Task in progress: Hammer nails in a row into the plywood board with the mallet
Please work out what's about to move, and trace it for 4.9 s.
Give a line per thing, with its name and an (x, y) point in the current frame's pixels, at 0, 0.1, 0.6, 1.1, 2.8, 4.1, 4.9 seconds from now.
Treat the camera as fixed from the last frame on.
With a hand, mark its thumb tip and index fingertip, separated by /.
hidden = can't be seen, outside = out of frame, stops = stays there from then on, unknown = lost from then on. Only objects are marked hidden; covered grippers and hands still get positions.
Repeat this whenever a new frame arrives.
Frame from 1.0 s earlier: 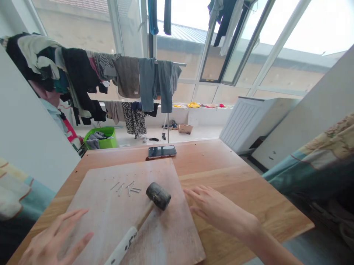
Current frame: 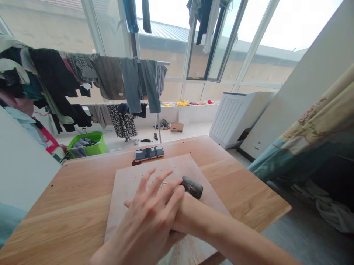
rubber mallet with white handle: (183, 205) (183, 205) (183, 205) (183, 205) (214, 193) (204, 186) (204, 187)
steel nail: hidden hidden hidden hidden (178, 170) (184, 163) hidden
left hand: (181, 213)/(186, 191) (177, 206)/(175, 179) (141, 173)/(150, 167) (135, 175)/(148, 164) (177, 170)/(180, 171) (182, 165)/(185, 162) (180, 166)/(181, 161)
right hand: (127, 206)/(125, 177) (121, 198)/(120, 169) (120, 163)/(107, 164) unknown

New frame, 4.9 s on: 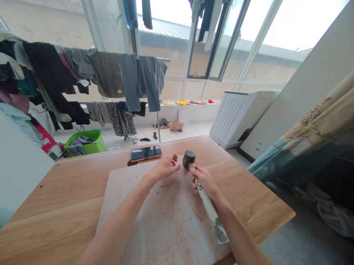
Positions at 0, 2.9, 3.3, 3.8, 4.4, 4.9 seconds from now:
rubber mallet with white handle: (202, 190) (199, 203) (201, 207) (201, 207) (189, 192) (185, 193)
left hand: (178, 167)/(178, 162) (162, 181)/(169, 175) (152, 190)/(154, 195) (165, 166)/(167, 166) (165, 169)/(167, 165) (164, 170)/(168, 164)
right hand: (189, 168)/(188, 170) (184, 183)/(182, 186) (186, 189)/(183, 191) (186, 190)/(183, 191) (174, 169)/(172, 172) (171, 172)/(169, 173)

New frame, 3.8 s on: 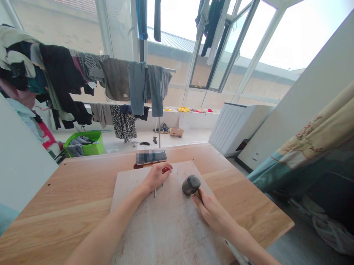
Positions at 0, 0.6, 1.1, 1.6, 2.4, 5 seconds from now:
rubber mallet with white handle: (211, 211) (200, 196) (197, 197) (204, 213) (201, 208) (193, 208)
steel nail: hidden hidden hidden (163, 190) (164, 174) (164, 175)
left hand: (171, 171)/(173, 171) (171, 174)/(174, 170) (170, 175)/(174, 169) (160, 191)/(160, 191) (164, 174)/(166, 174) (152, 175)/(151, 176)
right hand: (193, 195)/(189, 196) (182, 174)/(180, 177) (178, 177)/(176, 178) (186, 194)/(184, 199) (183, 189)/(183, 194) (178, 190)/(176, 194)

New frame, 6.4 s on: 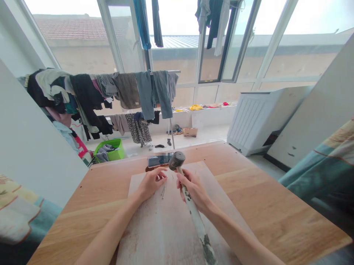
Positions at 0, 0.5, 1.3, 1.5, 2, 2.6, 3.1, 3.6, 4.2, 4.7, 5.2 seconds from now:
rubber mallet with white handle: (189, 200) (181, 208) (182, 207) (182, 206) (179, 207) (176, 210) (183, 202) (181, 205) (182, 206) (176, 203) (166, 209)
steel nail: hidden hidden hidden hidden hidden hidden (162, 193) (151, 181) (155, 179) (156, 178) (155, 181)
left hand: (165, 178)/(168, 172) (162, 180)/(165, 177) (158, 178)/(161, 176) (160, 178)/(161, 177) (160, 181)/(162, 175) (158, 182)/(159, 179) (161, 194)/(157, 192) (146, 186)/(148, 186) (152, 181)/(156, 184) (156, 184)/(158, 175) (155, 183)/(156, 179)
right hand: (175, 173)/(175, 176) (166, 184)/(168, 188) (169, 182)/(169, 184) (169, 181)/(169, 184) (166, 182)/(167, 186) (162, 188)/(163, 190) (174, 176)/(175, 181) (170, 180)/(172, 186) (170, 180)/(173, 186) (162, 177)/(164, 183) (154, 187)/(155, 191)

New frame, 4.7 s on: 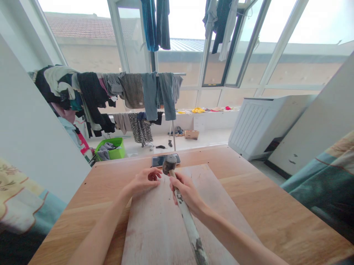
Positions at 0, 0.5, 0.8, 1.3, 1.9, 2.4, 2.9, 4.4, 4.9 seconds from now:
rubber mallet with white handle: (182, 203) (172, 209) (171, 210) (185, 194) (186, 196) (184, 197) (180, 204) (176, 210) (262, 206)
steel nail: (169, 198) (169, 196) (169, 195) (169, 194) (174, 198) (163, 193) (150, 182) stops
left hand: (160, 184)/(162, 175) (159, 183)/(160, 179) (159, 184)/(159, 179) (164, 192)/(170, 194) (169, 198)/(176, 199) (162, 195)/(167, 196) (150, 182)/(151, 182) (152, 185)/(152, 176) (142, 197)/(144, 189)
right hand: (168, 177)/(170, 183) (160, 186)/(161, 190) (158, 187)/(160, 193) (182, 168)/(183, 174) (181, 169)/(182, 176) (180, 170)/(180, 176) (170, 177)/(171, 183) (171, 185)/(166, 189) (209, 214)/(207, 212)

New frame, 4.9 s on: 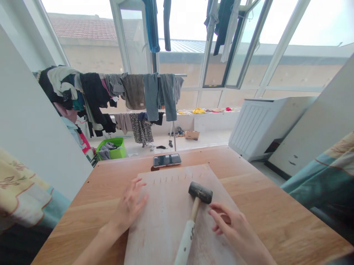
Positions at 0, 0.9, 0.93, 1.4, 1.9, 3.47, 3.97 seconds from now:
plywood board: (187, 219) (246, 205) (244, 205) (208, 212) hidden (170, 216) (170, 216)
left hand: (144, 195)/(146, 188) (221, 226)/(219, 204) (221, 225)/(219, 204) (167, 225)/(173, 215) unknown

